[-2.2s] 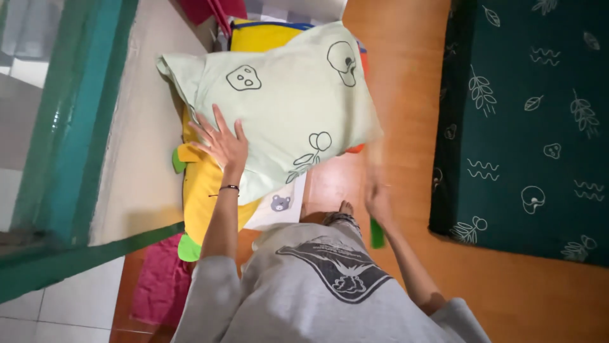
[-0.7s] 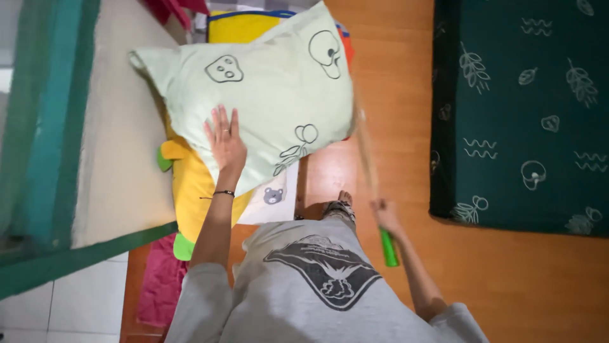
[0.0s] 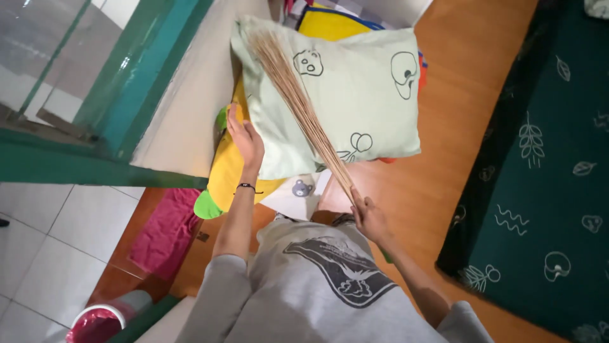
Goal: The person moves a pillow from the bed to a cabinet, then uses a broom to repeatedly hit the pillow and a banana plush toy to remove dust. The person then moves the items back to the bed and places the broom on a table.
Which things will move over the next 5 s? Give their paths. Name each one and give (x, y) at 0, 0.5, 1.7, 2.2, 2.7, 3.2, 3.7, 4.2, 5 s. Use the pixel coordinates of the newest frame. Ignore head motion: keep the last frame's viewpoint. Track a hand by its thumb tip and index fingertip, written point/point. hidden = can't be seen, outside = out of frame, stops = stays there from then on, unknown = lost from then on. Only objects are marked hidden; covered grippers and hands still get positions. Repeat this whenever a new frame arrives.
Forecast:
pale green patterned pillow: (333, 100) (333, 100) (346, 88) (429, 55) outside outside outside outside outside
stick broom with green handle: (314, 133) (325, 171) (440, 163) (477, 150) outside outside outside outside outside
left hand: (246, 123)/(234, 105) (216, 153)/(207, 138) (306, 102)/(265, 93) (428, 82)/(407, 56) outside outside outside outside outside
right hand: (353, 208)/(356, 187) (382, 231)/(379, 215) (409, 213)/(418, 201) (466, 202)/(473, 188) (588, 189)/(604, 175) outside outside outside outside

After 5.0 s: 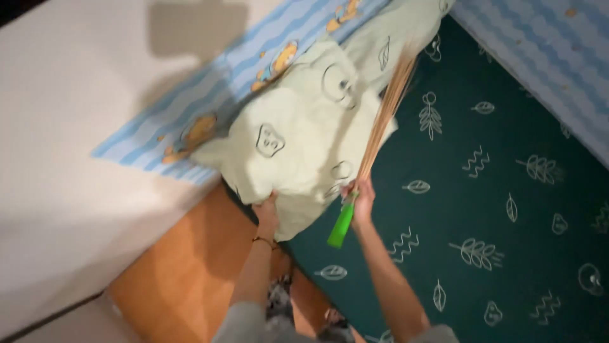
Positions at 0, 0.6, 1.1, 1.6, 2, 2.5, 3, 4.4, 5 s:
pale green patterned pillow: (300, 143) (281, 149) (281, 155) stops
stick broom with green handle: (376, 143) (345, 178) (331, 225) outside outside outside outside outside outside
left hand: (276, 190)/(267, 182) (264, 193)/(263, 185) (312, 238)/(310, 231) outside outside outside outside outside outside
right hand: (362, 177)/(354, 180) (337, 230)/(347, 215) (342, 265)/(343, 247) outside outside outside outside outside outside

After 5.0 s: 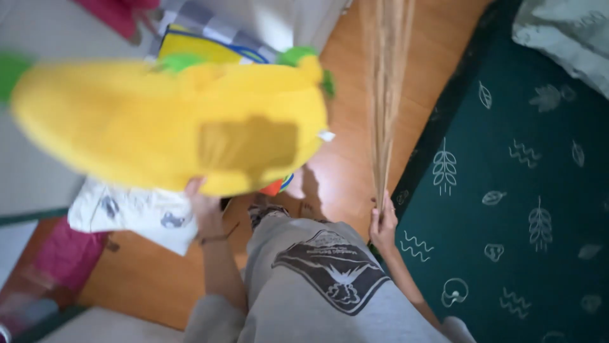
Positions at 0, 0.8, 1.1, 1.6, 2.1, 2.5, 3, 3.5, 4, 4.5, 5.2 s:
stick broom with green handle: (384, 119) (220, 127) (208, 133) (206, 144) (283, 223) (287, 180) (367, 173) (322, 222) (364, 205) (366, 190) (297, 179)
yellow banana plush toy: (171, 124) (212, 103) (195, 106) (195, 106) (204, 103) (206, 100) (206, 97) (208, 102) (252, 84) (176, 91) (187, 98)
left hand: (213, 182)/(209, 162) (197, 146)/(188, 140) (189, 151)/(172, 132) (155, 155)/(135, 135) (192, 135)/(185, 111) (193, 129)/(186, 107) (184, 115)/(172, 97) (146, 77)/(152, 74) (216, 90)/(212, 63) (73, 81)/(86, 74) (93, 141)/(97, 137)
right hand: (376, 208)/(385, 192) (273, 188)/(265, 169) (243, 193)/(233, 170) (248, 218)/(250, 195) (279, 239)/(287, 225) (286, 245)/(288, 243) (304, 241)/(311, 233) (297, 269)/(319, 251) (307, 251)/(335, 243) (303, 245)/(331, 236) (295, 237)/(303, 221)

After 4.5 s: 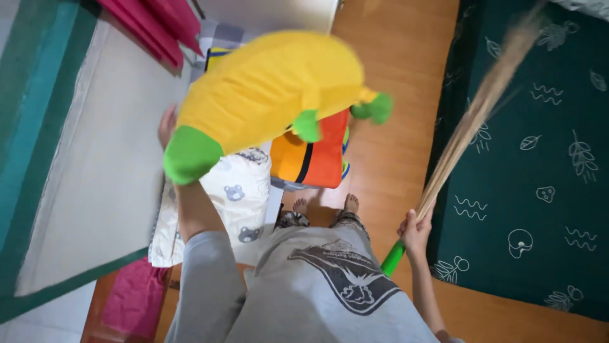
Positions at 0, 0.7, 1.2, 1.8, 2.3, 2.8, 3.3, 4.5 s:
stick broom with green handle: (462, 143) (369, 160) (392, 183) (325, 135) (338, 134) (276, 130) (253, 167) (282, 144)
yellow banana plush toy: (266, 95) (263, 105) (267, 100) (265, 100) (260, 99) (255, 106) (256, 109) (249, 105)
left hand: (173, 109)/(178, 102) (184, 167)/(182, 165) (187, 165)/(183, 163) (187, 167)/(182, 167) (184, 167)/(179, 168) (181, 172)/(175, 172) (169, 184)/(171, 179) (225, 165)/(214, 142)
right hand: (410, 212)/(434, 197) (383, 215)/(388, 198) (387, 215)/(390, 207) (367, 208)/(367, 188) (342, 201)/(349, 177) (336, 206)/(332, 189) (331, 214)/(316, 195) (330, 202)/(325, 176)

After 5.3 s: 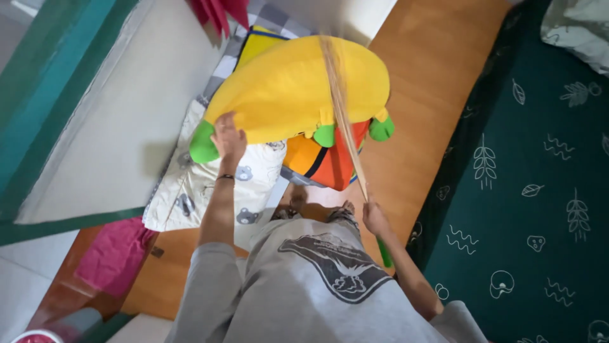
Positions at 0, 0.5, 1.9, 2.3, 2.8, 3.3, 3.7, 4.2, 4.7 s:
stick broom with green handle: (350, 143) (384, 152) (367, 114) (402, 181) (458, 133) (324, 137) (307, 179) (409, 135) (515, 163)
yellow banana plush toy: (295, 91) (301, 88) (303, 104) (310, 97) (306, 91) (303, 100) (306, 109) (304, 110) (268, 53)
left hand: (243, 132)/(233, 112) (243, 128)/(213, 103) (231, 129)/(226, 122) (229, 127)/(221, 120) (236, 128)/(221, 106) (229, 141)/(211, 115) (229, 140)/(209, 121) (265, 127)/(261, 107) (234, 95)/(229, 90)
right hand: (366, 205)/(371, 183) (382, 220)/(391, 199) (381, 222)/(391, 201) (394, 234)/(404, 213) (398, 238)/(407, 226) (377, 241)/(375, 217) (369, 229)/(357, 209) (405, 221)/(416, 201) (445, 221)/(482, 210)

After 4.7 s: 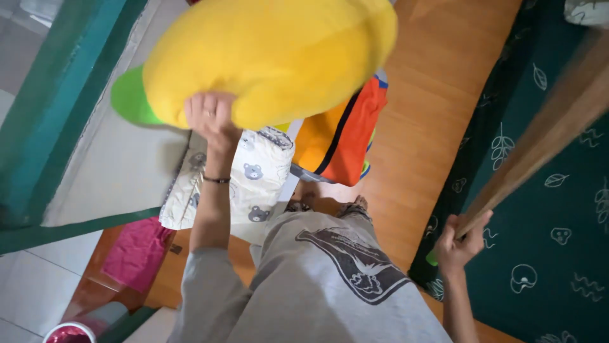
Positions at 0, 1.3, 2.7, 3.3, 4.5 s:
stick broom with green handle: (528, 157) (344, 125) (369, 119) (524, 169) (595, 119)
yellow banana plush toy: (266, 57) (266, 103) (269, 99) (319, 108) outside
left hand: (235, 100)/(230, 96) (266, 154)/(270, 124) (226, 141)/(235, 134) (301, 162)/(304, 149) outside
right hand: (455, 219)/(494, 208) (369, 198)/(373, 174) (383, 198)/(384, 174) (476, 229)/(504, 220) (587, 153)/(584, 155)

